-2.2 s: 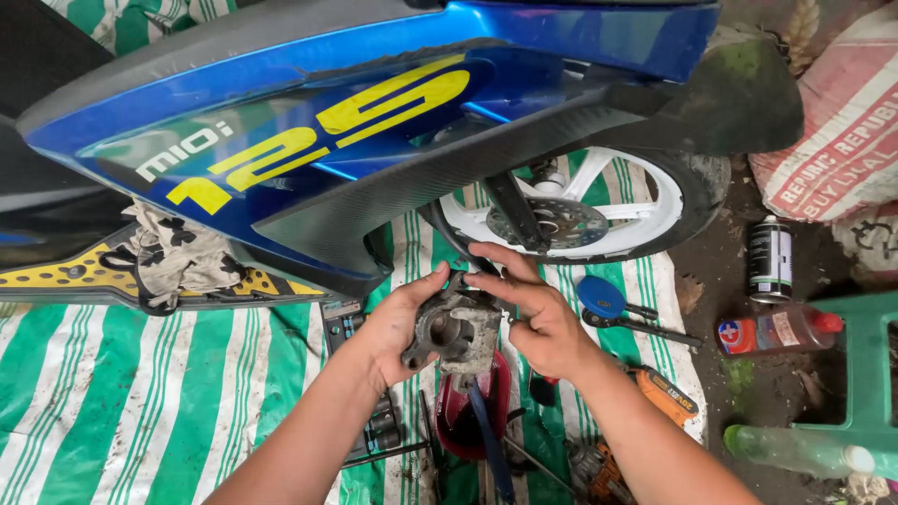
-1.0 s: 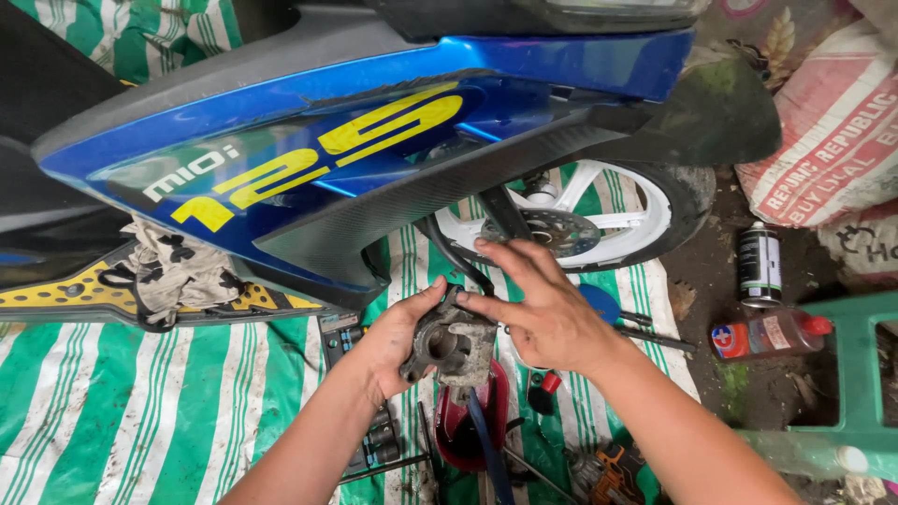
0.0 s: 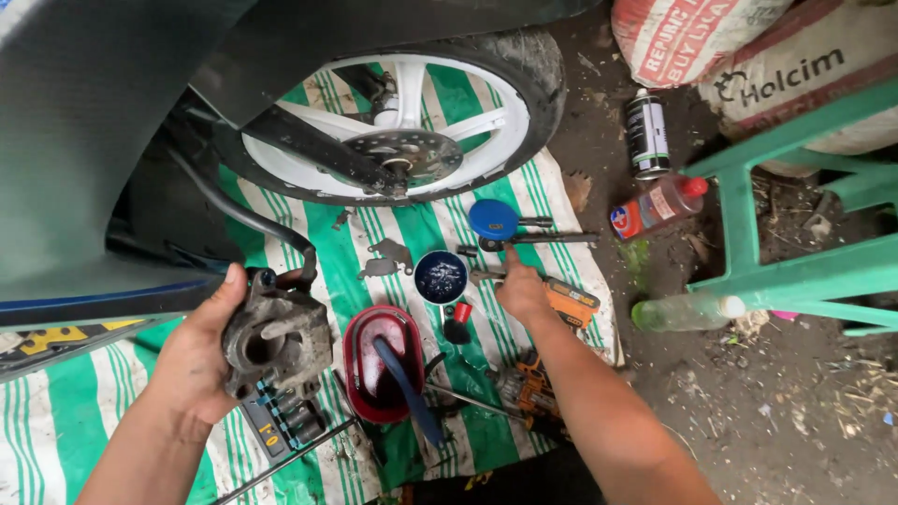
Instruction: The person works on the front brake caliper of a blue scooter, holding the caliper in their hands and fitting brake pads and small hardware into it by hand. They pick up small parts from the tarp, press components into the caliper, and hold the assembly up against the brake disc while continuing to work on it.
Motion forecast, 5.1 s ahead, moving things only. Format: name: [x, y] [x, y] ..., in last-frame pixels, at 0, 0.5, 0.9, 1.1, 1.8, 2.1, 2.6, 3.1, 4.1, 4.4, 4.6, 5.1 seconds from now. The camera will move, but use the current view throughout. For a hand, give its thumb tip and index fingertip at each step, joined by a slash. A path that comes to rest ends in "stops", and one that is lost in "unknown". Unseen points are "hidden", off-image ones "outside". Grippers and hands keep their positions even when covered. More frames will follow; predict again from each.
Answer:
grey metal brake caliper: [278, 339] [307, 330] [332, 322] [334, 323] [307, 347] [323, 345] [314, 351] [314, 351] [339, 338] [324, 341] [313, 348] [319, 347]
metal caliper bracket with slide pins: [508, 278] [525, 260] [541, 269] [528, 321] [346, 422] [323, 414] [312, 408] [308, 407] [341, 360] [335, 361] [332, 368] [311, 385]
left hand: [236, 265]/[300, 279] [257, 262]/[323, 270] [276, 264]/[328, 262] [271, 258]/[329, 270] [254, 280]/[321, 293] [264, 285]/[311, 275] [254, 292]/[303, 277] [264, 294]/[302, 283] [293, 278]/[330, 285] [272, 282]/[316, 294] [265, 288]/[311, 301] [284, 282]/[321, 289]
right hand: [499, 287]/[509, 242] [526, 257]/[529, 243] [540, 265]/[508, 190] [524, 312]/[488, 217] [347, 407]/[317, 420] [319, 408]/[291, 403] [314, 394]/[286, 382] [308, 399]/[283, 391] [363, 306]/[344, 247] [361, 308]/[334, 259] [361, 307]/[330, 266] [343, 325]/[312, 293]

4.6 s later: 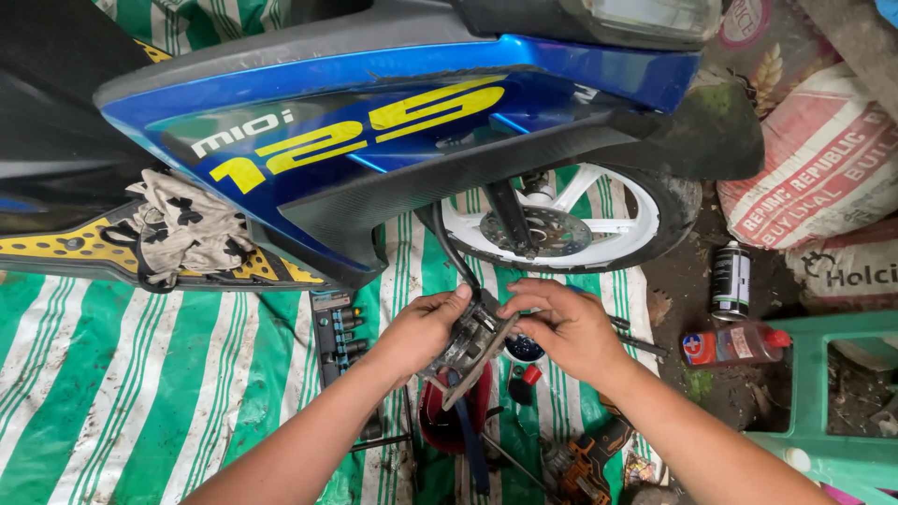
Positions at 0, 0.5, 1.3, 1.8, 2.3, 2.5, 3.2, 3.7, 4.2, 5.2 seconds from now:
grey metal brake caliper: [469, 341] [460, 344] [462, 346] [478, 339] [483, 333] [485, 340] [482, 337] [469, 329] [439, 321] [461, 319]
metal caliper bracket with slide pins: [481, 361] [470, 366] [469, 362] [492, 353] [489, 348] [492, 347] [491, 350] [506, 358] [622, 395] [574, 390]
left hand: [460, 284]/[472, 307] [461, 286]/[472, 302] [470, 286]/[481, 301] [472, 286]/[469, 288] [475, 282]/[477, 282] [476, 281]/[478, 283] [471, 283]/[478, 286] [454, 272]/[473, 288] [437, 261]/[456, 287] [454, 266]/[471, 290]
right hand: [517, 323]/[511, 285] [509, 330]/[500, 298] [506, 325]/[498, 291] [473, 413]/[519, 288] [467, 399]/[506, 293] [464, 402]/[506, 285] [461, 400]/[499, 295] [480, 405]/[515, 301] [621, 481]/[640, 316] [552, 412]/[583, 362]

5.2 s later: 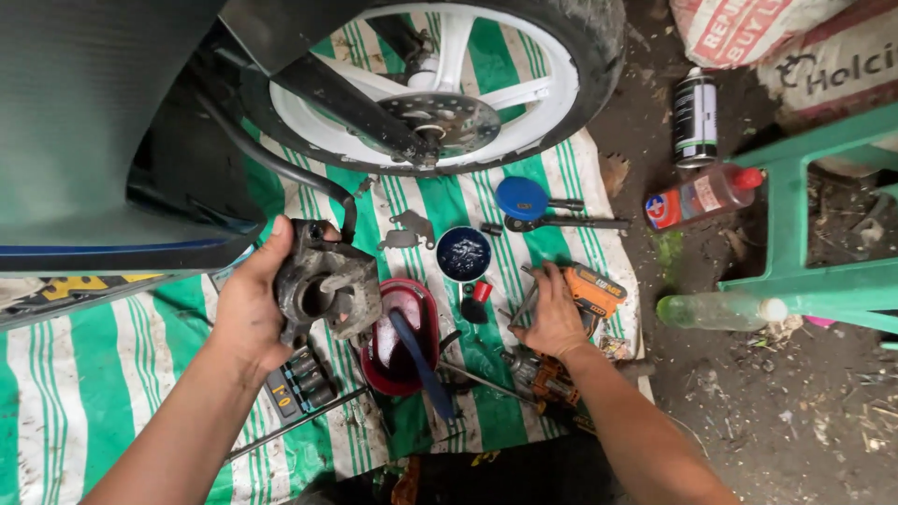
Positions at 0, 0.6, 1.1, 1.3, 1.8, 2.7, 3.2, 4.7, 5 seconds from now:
grey metal brake caliper: [327, 285] [318, 297] [301, 300] [307, 297] [345, 303] [330, 350] [338, 350] [331, 346] [326, 347]
small black rubber pin boot: [469, 289] [481, 294] [492, 298] [496, 299] [443, 315] [355, 317] [336, 315] [328, 315] [325, 316]
left hand: [288, 221]/[336, 241] [275, 227]/[326, 247] [262, 230]/[321, 250] [267, 224]/[324, 246] [323, 273]/[330, 262] [346, 319]/[349, 300] [325, 299]/[345, 305] [311, 309]/[316, 324] [307, 316]/[326, 315]
right hand: [510, 329]/[531, 269] [465, 305]/[463, 294] [470, 303]/[465, 293] [487, 307]/[487, 286] [435, 337]/[441, 302] [366, 330]/[351, 292] [348, 328]/[323, 289] [481, 279]/[469, 281] [475, 280]/[468, 280]

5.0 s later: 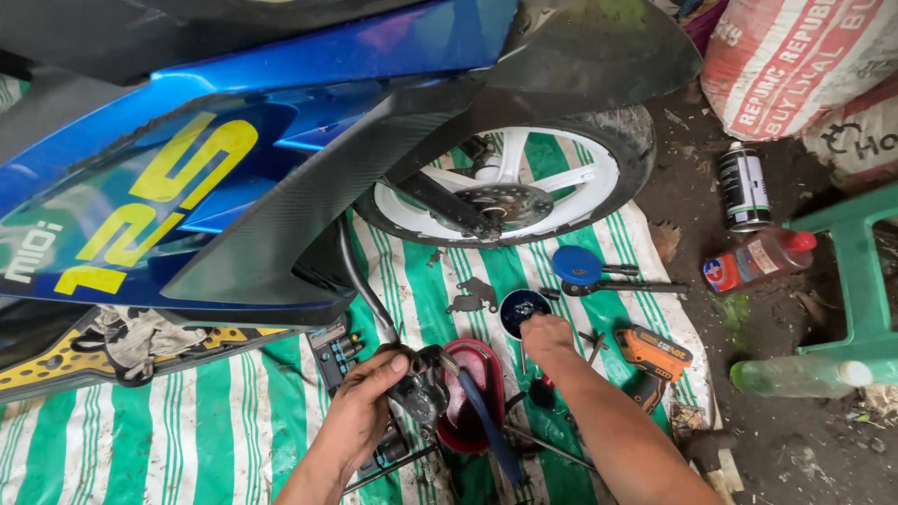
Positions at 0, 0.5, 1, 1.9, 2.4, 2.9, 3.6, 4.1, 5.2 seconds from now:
grey metal brake caliper: [420, 389] [430, 383] [432, 391] [421, 402] [424, 403] [436, 390] [435, 396] [436, 392] [443, 388]
small black rubber pin boot: [418, 363] [418, 360] [433, 355] [425, 366] [428, 363] [433, 364] [429, 374] [437, 359] [432, 351]
left hand: [406, 361]/[419, 362] [401, 361]/[409, 345] [420, 363]/[431, 342] [419, 363]/[432, 347] [419, 360]/[426, 349] [425, 364]/[433, 343] [423, 364]/[439, 352] [420, 362]/[431, 348] [421, 355]/[436, 344]
right hand: [539, 341]/[532, 341] [530, 343]/[526, 313] [482, 405]/[472, 361] [457, 397]/[424, 366] [494, 371]/[470, 359] [437, 386]/[453, 331] [434, 375]/[430, 347] [563, 342]/[550, 322] [513, 378]/[499, 329]

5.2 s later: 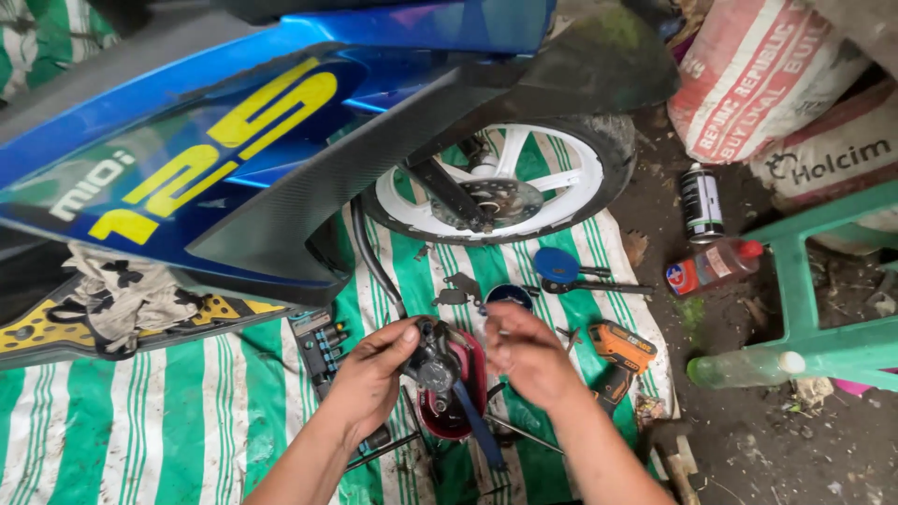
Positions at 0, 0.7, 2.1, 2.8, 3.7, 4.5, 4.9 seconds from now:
right hand: [501, 356]/[490, 309] [452, 393]/[433, 327] [432, 344]/[424, 310] [543, 336]/[520, 316] [501, 385]/[466, 326] [460, 394]/[430, 323] [453, 379]/[424, 323]

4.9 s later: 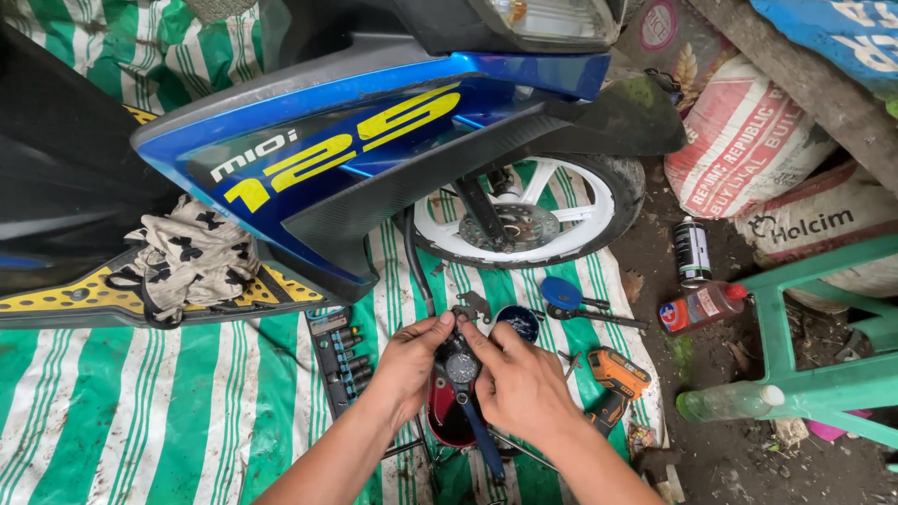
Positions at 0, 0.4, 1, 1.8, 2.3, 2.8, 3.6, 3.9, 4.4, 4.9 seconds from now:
grey metal brake caliper: [459, 358] [459, 357] [462, 357] [457, 357] [460, 361] [449, 350] [418, 354] [424, 354] stops
small black rubber pin boot: [459, 317] [461, 318] [457, 319] [456, 325] [474, 322] [517, 306] [458, 318] [454, 322] stops
left hand: [453, 315]/[459, 320] [452, 316]/[458, 318] [451, 315]/[457, 318] [445, 318]/[455, 330] [452, 327]/[457, 327] [475, 370]/[428, 320] [409, 333]/[414, 300] [422, 345]/[425, 308] [418, 330]/[421, 296] [413, 331]/[420, 299]
right hand: [485, 371]/[465, 318] [507, 361]/[479, 318] [492, 368]/[459, 318] [525, 348]/[532, 308] [467, 334]/[479, 297] [512, 321]/[509, 281] [471, 333]/[443, 289] [464, 334]/[437, 285] [460, 330]/[457, 300] [458, 325]/[461, 300]

